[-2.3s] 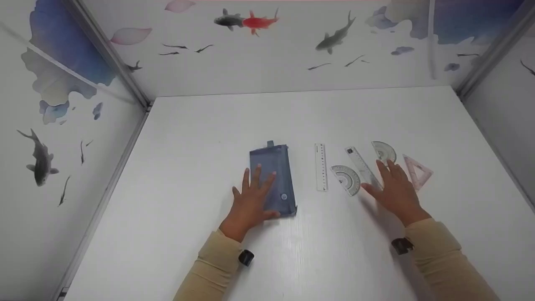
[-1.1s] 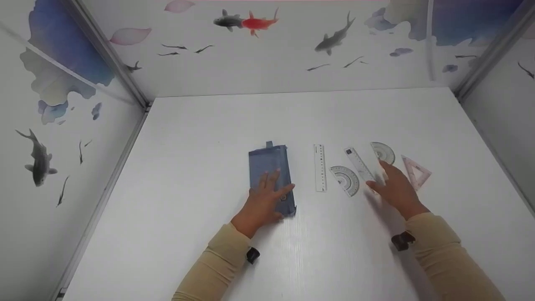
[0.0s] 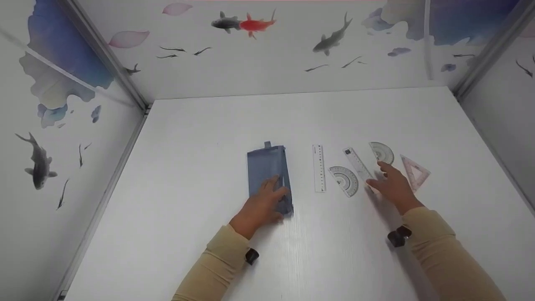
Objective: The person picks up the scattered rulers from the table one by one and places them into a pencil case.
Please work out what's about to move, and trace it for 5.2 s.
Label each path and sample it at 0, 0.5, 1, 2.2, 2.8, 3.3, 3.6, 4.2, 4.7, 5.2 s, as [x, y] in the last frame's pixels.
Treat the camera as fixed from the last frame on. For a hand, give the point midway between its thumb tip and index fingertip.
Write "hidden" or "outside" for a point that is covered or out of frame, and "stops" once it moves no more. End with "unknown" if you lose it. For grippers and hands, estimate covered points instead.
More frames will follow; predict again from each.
right hand: [375, 172] [376, 174] [375, 176] [375, 179] [375, 180] [375, 180] [374, 181] [373, 178] [370, 176] [365, 177]

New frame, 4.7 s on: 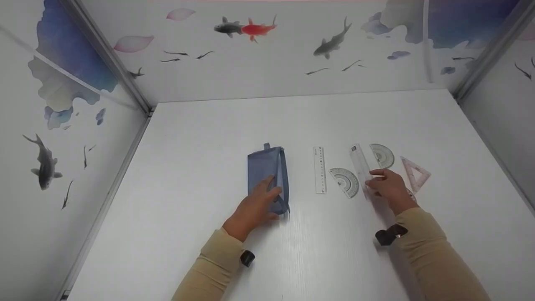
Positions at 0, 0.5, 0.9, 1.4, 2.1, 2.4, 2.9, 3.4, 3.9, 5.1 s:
clear ruler with dark label: [362, 168] [356, 168] [349, 168] [339, 169] [323, 173] [317, 173] [309, 175] [301, 175] [296, 176] [287, 177]
right hand: [371, 178] [365, 178] [357, 178] [348, 179] [332, 184] [327, 185] [319, 185] [312, 186] [305, 187] [298, 185]

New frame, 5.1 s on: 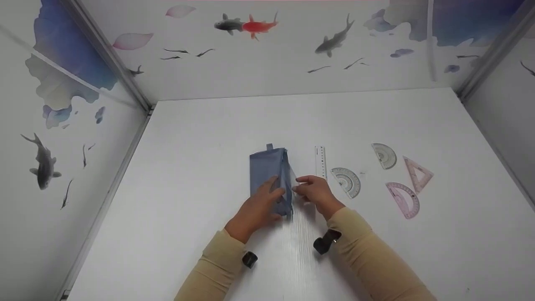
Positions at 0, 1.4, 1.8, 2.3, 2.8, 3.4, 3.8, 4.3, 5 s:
right hand: [299, 185] [311, 186] [322, 187] [332, 186] [342, 186] [361, 184] [375, 184] [387, 184] [400, 186]

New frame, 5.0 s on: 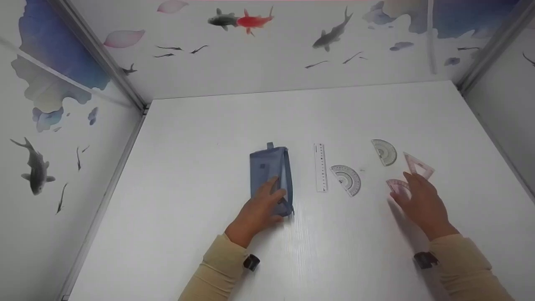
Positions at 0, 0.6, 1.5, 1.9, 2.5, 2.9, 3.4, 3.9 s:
right hand: [401, 183] [407, 188] [408, 192] [408, 192] [408, 194] [406, 196] stops

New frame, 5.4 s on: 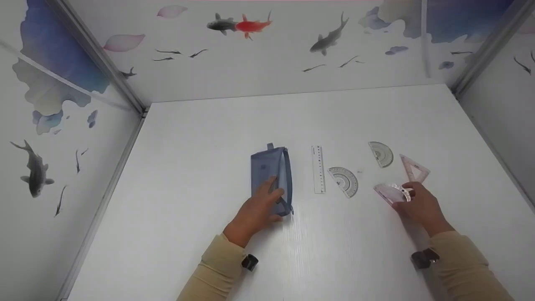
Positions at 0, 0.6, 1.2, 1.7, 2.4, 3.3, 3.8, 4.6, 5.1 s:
pink protractor: [393, 195] [391, 193] [390, 191] [388, 189] [378, 179] [358, 169] [348, 168] [332, 169] [320, 170]
right hand: [401, 196] [400, 194] [400, 190] [397, 188] [388, 180] [368, 171] [358, 170] [341, 169] [328, 172]

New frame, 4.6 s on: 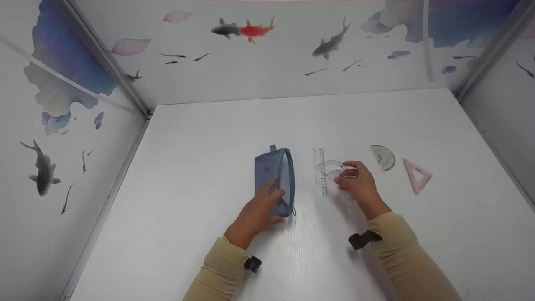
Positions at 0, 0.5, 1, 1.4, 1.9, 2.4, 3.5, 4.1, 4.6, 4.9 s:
pink protractor: [334, 171] [322, 173] [314, 172] [308, 173] [301, 175] [296, 177] hidden hidden hidden hidden
right hand: [342, 172] [330, 175] [321, 172] [315, 172] [308, 176] [305, 178] [301, 178] [307, 178] [314, 178] [320, 178]

